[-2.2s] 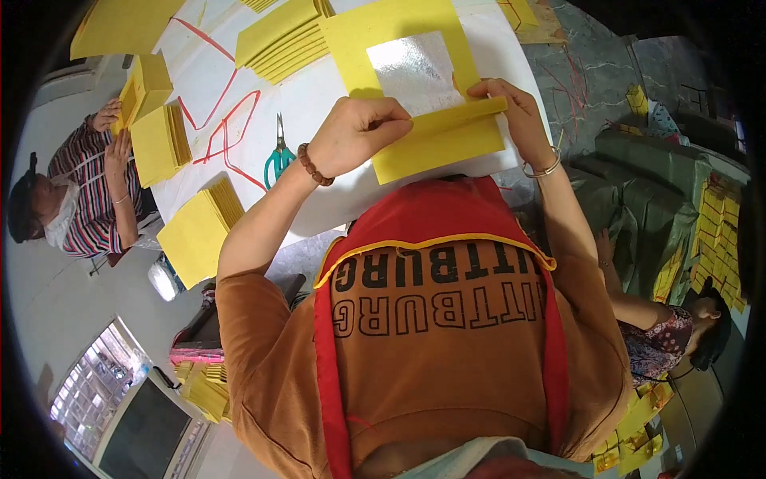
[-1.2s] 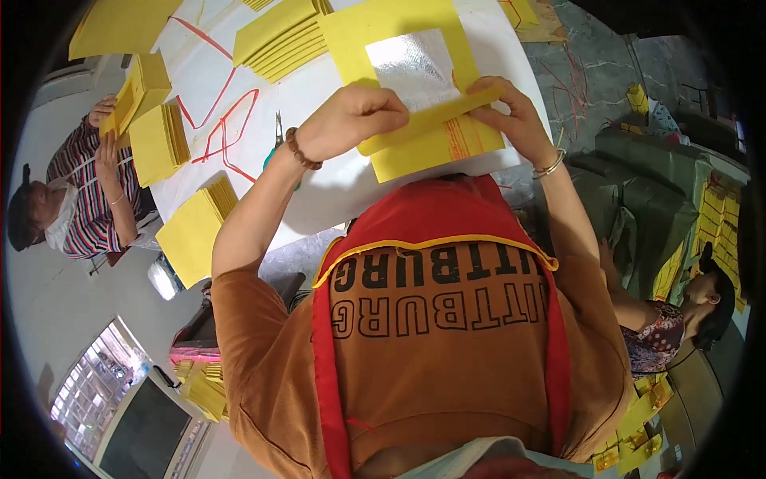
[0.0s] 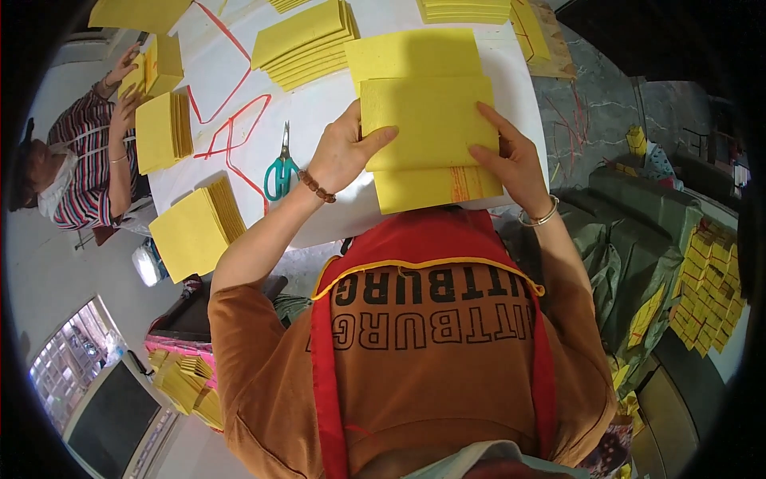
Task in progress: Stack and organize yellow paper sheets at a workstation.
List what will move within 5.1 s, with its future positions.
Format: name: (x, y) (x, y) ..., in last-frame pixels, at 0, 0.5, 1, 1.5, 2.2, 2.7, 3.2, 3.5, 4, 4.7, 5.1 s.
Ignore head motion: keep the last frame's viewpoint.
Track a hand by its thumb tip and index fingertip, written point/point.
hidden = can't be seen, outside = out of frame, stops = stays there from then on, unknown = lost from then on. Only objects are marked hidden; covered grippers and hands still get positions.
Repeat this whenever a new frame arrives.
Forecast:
yellow paper sheet with silver foil: (426, 122) (429, 120) (423, 121) (430, 119) (300, 36) (305, 39) (299, 29) stops
left hand: (393, 126)/(386, 105) (405, 149)/(399, 97) (423, 204)/(441, 146) (425, 151)/(442, 123) (293, 61)/(307, 37) (309, 72)/(314, 38) (304, 62)/(317, 24) (407, 202)/(422, 170) (413, 157)/(410, 160) stops
right hand: (474, 149)/(478, 107) (473, 147)/(477, 110) (460, 188)/(462, 151) (521, 148)/(508, 125) (507, 90)/(501, 79) (503, 96)/(497, 83) (493, 129)/(485, 111) (492, 125)/(484, 116) (505, 123)/(489, 119) (514, 123)/(494, 120) (522, 119)/(493, 119)

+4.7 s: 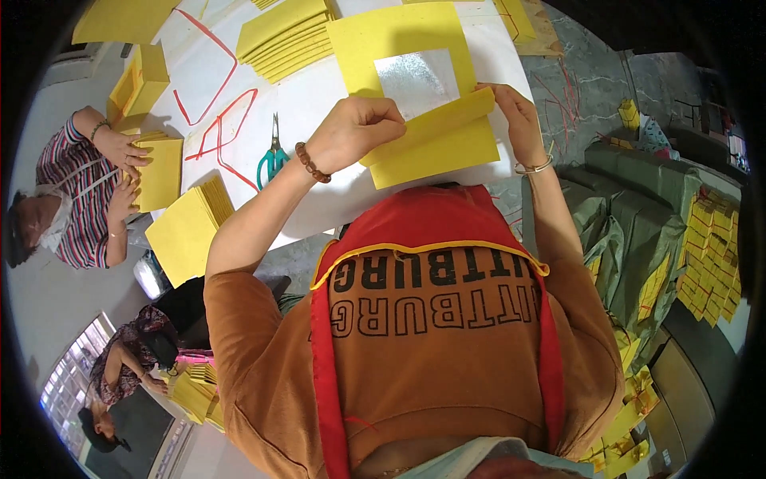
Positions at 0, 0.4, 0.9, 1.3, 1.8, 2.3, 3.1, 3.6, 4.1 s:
yellow paper sheet with silver foil: (410, 81) (409, 82) (409, 82) (412, 77) (412, 114) (403, 89) (402, 90) (404, 86) outside
left hand: (400, 127)/(396, 136) (397, 126)/(395, 136) (398, 129)/(396, 137) (387, 172)/(406, 133) (381, 163)/(387, 142) (363, 105)/(350, 81) (416, 172)/(424, 111) (405, 130)/(414, 97) (263, 16)/outside
right hand: (498, 89)/(478, 89) (505, 84)/(476, 89) (504, 87)/(476, 90) (474, 116)/(472, 102) (478, 147)/(462, 130) (454, 97)/(463, 59) (451, 99)/(458, 67) (484, 112)/(468, 87) (515, 94)/(504, 81)

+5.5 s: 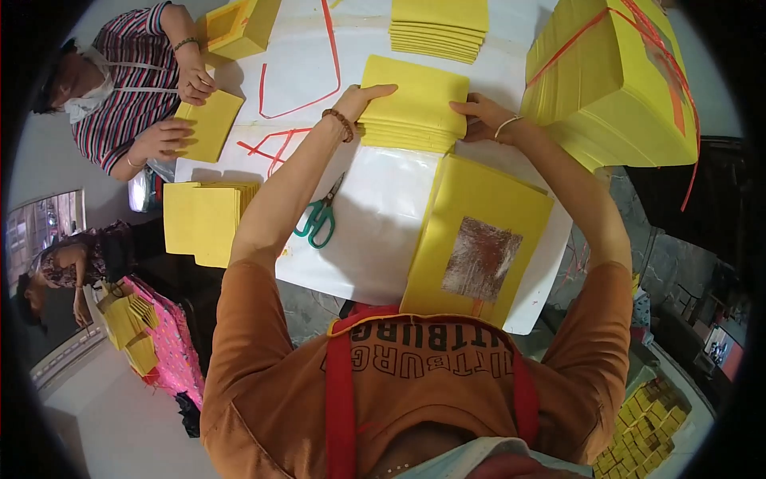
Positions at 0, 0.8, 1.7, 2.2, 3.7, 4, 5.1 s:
stack of folded yellow papers: (412, 105) (440, 100) (430, 89) (444, 94) (528, 168) (534, 176) (492, 112)
left hand: (395, 88)/(394, 95) (416, 133)/(395, 69) (413, 127)/(388, 66) (435, 145)/(392, 67) (485, 121)/(478, 59) (489, 129)/(466, 35) (485, 130)/(426, 31)
right hand: (449, 104)/(452, 105) (465, 131)/(473, 87) (448, 131)/(454, 66) (449, 142)/(443, 94) unknown

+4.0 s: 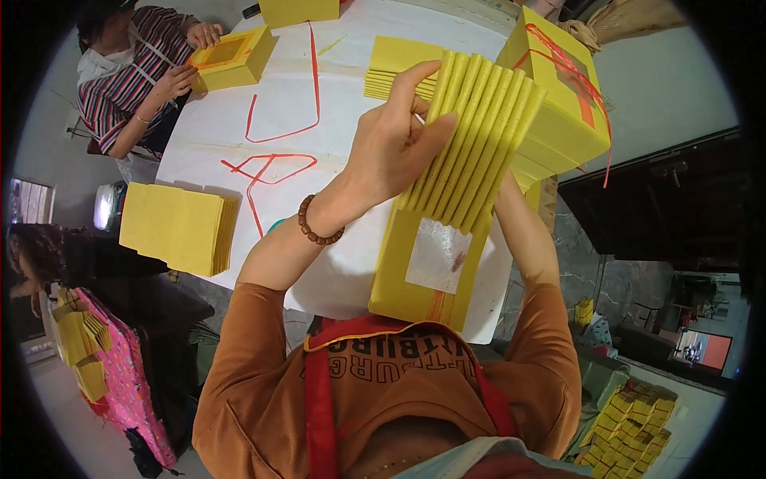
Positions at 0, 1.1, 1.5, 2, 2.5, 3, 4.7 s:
yellow paper sheet with silver foil: (431, 256) (431, 256) (431, 256) (431, 256) (431, 256) (431, 256) (433, 239)
stack of folded yellow papers: (472, 140) (444, 123) (372, 112) (393, 115) (394, 114) (395, 126) (395, 126)
left hand: (443, 122)/(431, 67) (439, 132)/(407, 67) (358, 105)/(366, 102) (384, 112)/(375, 121) (381, 108)/(354, 125) (371, 136)/(360, 122) (398, 274)/(394, 278)

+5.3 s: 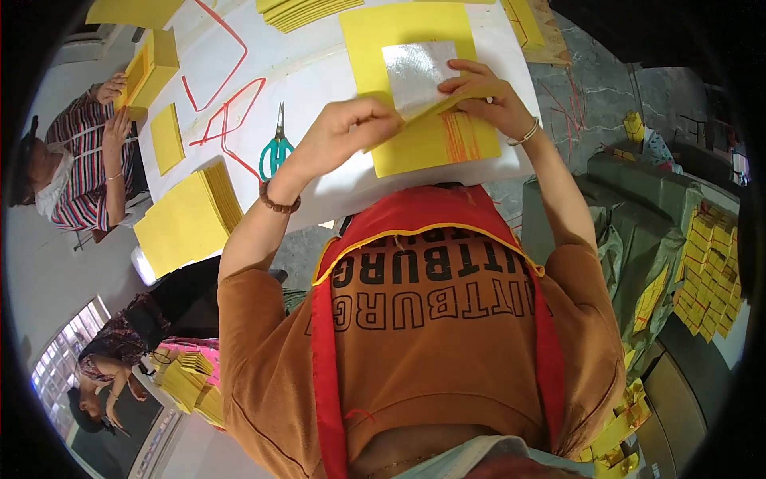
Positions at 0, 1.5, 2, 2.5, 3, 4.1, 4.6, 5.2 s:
yellow paper sheet with silver foil: (418, 75) (422, 93) (420, 89) (419, 90) (421, 88) outside stops
stack of folded yellow papers: (306, 11) (306, 11) (306, 11) (306, 11) (306, 11) (306, 11) (306, 11) outside
left hand: (382, 127)/(386, 124) (378, 98)/(351, 59) (430, 164)/(444, 117) (421, 162)/(434, 112) (425, 130)/(432, 94) outside outside (326, 9)/outside
right hand: (462, 105)/(447, 81) (467, 98)/(473, 76) (465, 98)/(470, 84) (435, 172)/(440, 116) (469, 124)/(463, 75) outside outside outside

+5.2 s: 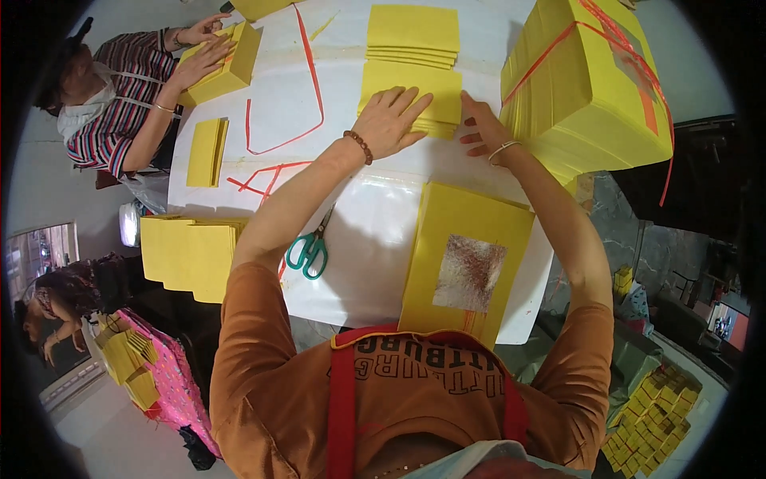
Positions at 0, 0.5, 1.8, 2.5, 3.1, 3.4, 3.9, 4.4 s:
yellow paper sheet with silver foil: (414, 91) (414, 81) (434, 59) (441, 64) (445, 51) stops
stack of folded yellow papers: (413, 102) (414, 93) (433, 69) (441, 76) (444, 67) stops
stack of folded yellow papers: (413, 35) (413, 35) (443, 22) (440, 14) stops
left hand: (418, 130)/(433, 97) (393, 121)/(371, 77) (412, 19)/(397, 19) (414, 60)/(393, 60) (406, 41)/(387, 44) (396, 6)/(390, 19) (428, 19)/(410, 23) (414, 18)/(402, 22)
right hand: (461, 98)/(463, 113) (442, 90)/(449, 101) (456, 73)/(462, 78) (482, 71)/(478, 80) (491, 55)/(506, 72) (453, 17)/(486, 3) (452, 26)/(483, 26) (451, 25)/(484, 27)

